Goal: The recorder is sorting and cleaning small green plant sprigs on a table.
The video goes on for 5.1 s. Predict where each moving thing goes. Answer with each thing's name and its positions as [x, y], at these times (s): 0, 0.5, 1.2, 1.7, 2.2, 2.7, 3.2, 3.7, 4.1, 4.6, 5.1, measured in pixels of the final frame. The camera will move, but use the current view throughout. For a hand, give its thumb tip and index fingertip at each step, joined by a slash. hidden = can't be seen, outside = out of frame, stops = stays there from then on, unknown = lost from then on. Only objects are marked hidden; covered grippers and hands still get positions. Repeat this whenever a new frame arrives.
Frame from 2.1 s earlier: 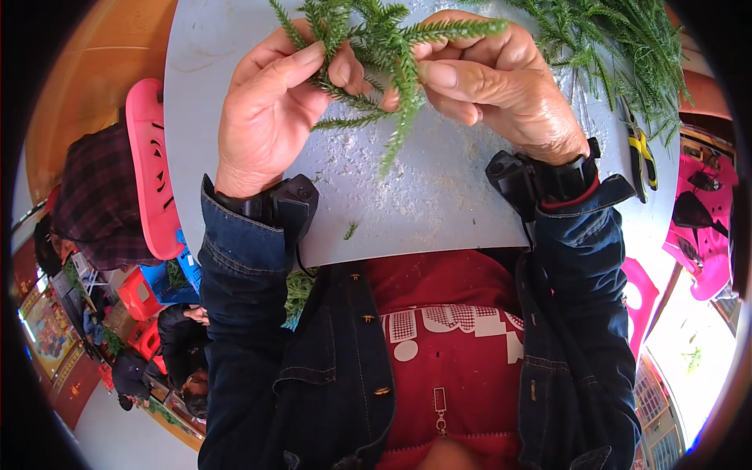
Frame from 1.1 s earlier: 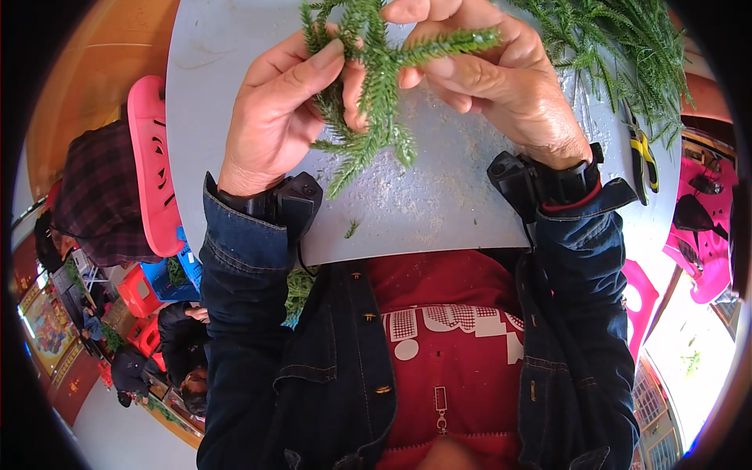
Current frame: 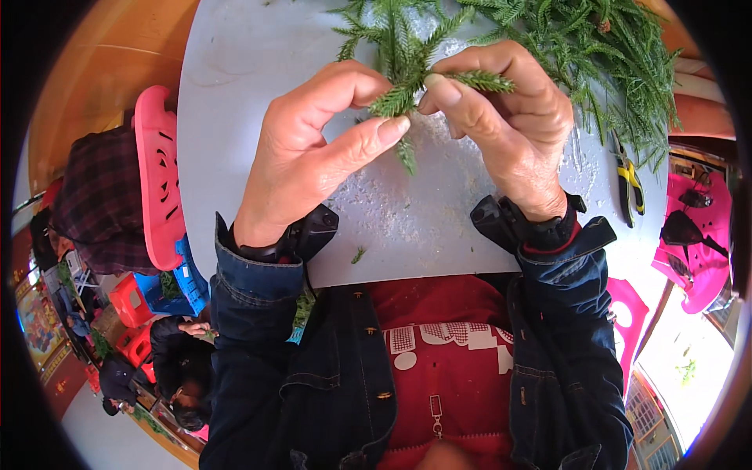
branched green plant sprig: [407, 78] [398, 89] [406, 90] [410, 84] [415, 76] [410, 82] [418, 84] [417, 87] [413, 93] [415, 105] [408, 100]
left hand: [396, 119]/[396, 102] [350, 114]/[388, 95] [361, 101]/[387, 62] [361, 86]/[381, 75] [368, 93]/[387, 86] [368, 92]/[383, 80] [374, 99]/[375, 80] [379, 97]/[382, 81] [378, 99]/[380, 89] [384, 103]/[388, 92] [376, 98]/[385, 92]
right hand: [442, 86]/[442, 61] [439, 97]/[435, 66] [444, 86]/[445, 66] [453, 86]/[445, 69] [448, 83]/[438, 67] [450, 85]/[443, 69] [465, 112]/[465, 102] [461, 72]/[456, 82] [457, 72]/[456, 63] [445, 99]/[437, 96] [427, 103]/[421, 63]

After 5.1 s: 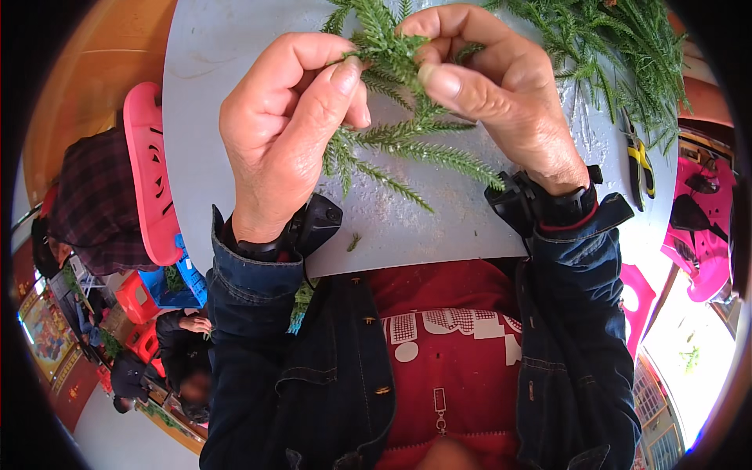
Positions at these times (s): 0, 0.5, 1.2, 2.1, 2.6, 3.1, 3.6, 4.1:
branched green plant sprig: [394, 70] [408, 72] [417, 55] [396, 70] [366, 80] [375, 79] [375, 85] [379, 79]
left hand: [355, 70]/[366, 63] [377, 89]/[385, 104] [348, 90]/[354, 107] [287, 33]/[352, 41] [349, 75]/[369, 82] [372, 81]/[391, 88] [374, 85]/[392, 96] [380, 89]/[387, 102]
right hand: [415, 72]/[408, 30] [442, 82]/outside [463, 44]/outside [465, 53]/outside [461, 48]/outside [427, 45]/outside [432, 58]/[427, 27] [438, 46]/[438, 23]

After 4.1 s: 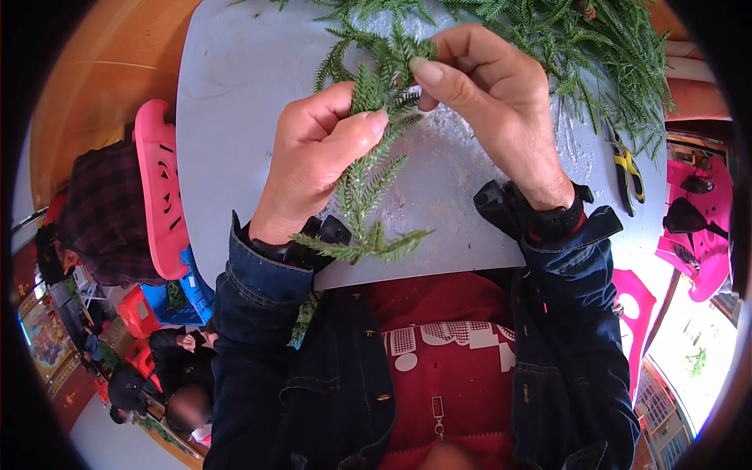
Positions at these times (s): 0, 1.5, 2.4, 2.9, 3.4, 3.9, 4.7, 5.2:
branched green plant sprig: [378, 112] [379, 117] [383, 117] [388, 115] [380, 121] [388, 123] [384, 121] [395, 115]
left hand: [379, 120]/[385, 131] [384, 116]/[387, 120] [392, 136]/[391, 138] [395, 133]/[396, 132] [390, 134]/[398, 142] [384, 140]/[400, 140] [379, 133]/[403, 137] [396, 128]/[409, 135]
right hand: [428, 82]/[428, 60] [417, 97]/[414, 84] [418, 99]/[412, 59] [415, 91]/[404, 63] [426, 109]/[414, 76] [431, 123]/[435, 98] [431, 106]/[420, 86] [429, 96]/[427, 85]

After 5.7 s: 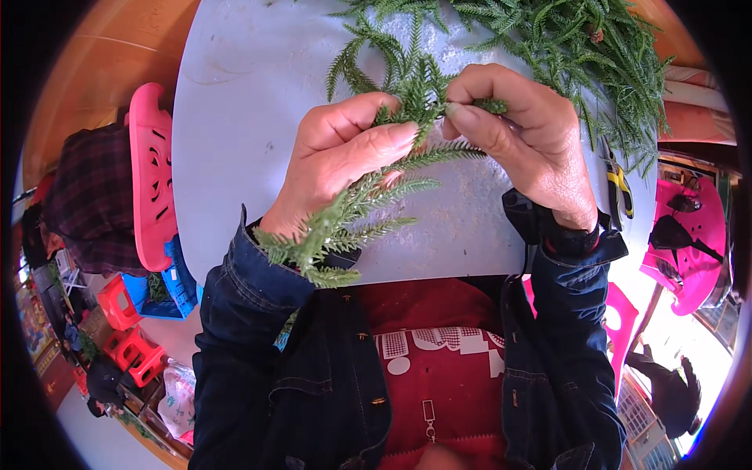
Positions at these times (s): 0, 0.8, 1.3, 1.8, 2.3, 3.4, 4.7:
branched green plant sprig: [414, 127] [414, 140] [411, 131] [430, 143] [420, 146] [404, 133] [422, 138]
left hand: [407, 122]/[417, 131] [410, 139]/[411, 157] [417, 133]/[416, 148] [435, 154]/[433, 163] [423, 144]/[424, 162] [404, 121]/[414, 131] [423, 146]/[423, 163]
right hand: [457, 117]/[450, 104] [438, 140]/[454, 116] [440, 128]/[457, 118] [460, 106]/[460, 127] [513, 104]/[483, 74] [464, 116]/[452, 90] [445, 133]/[442, 114]

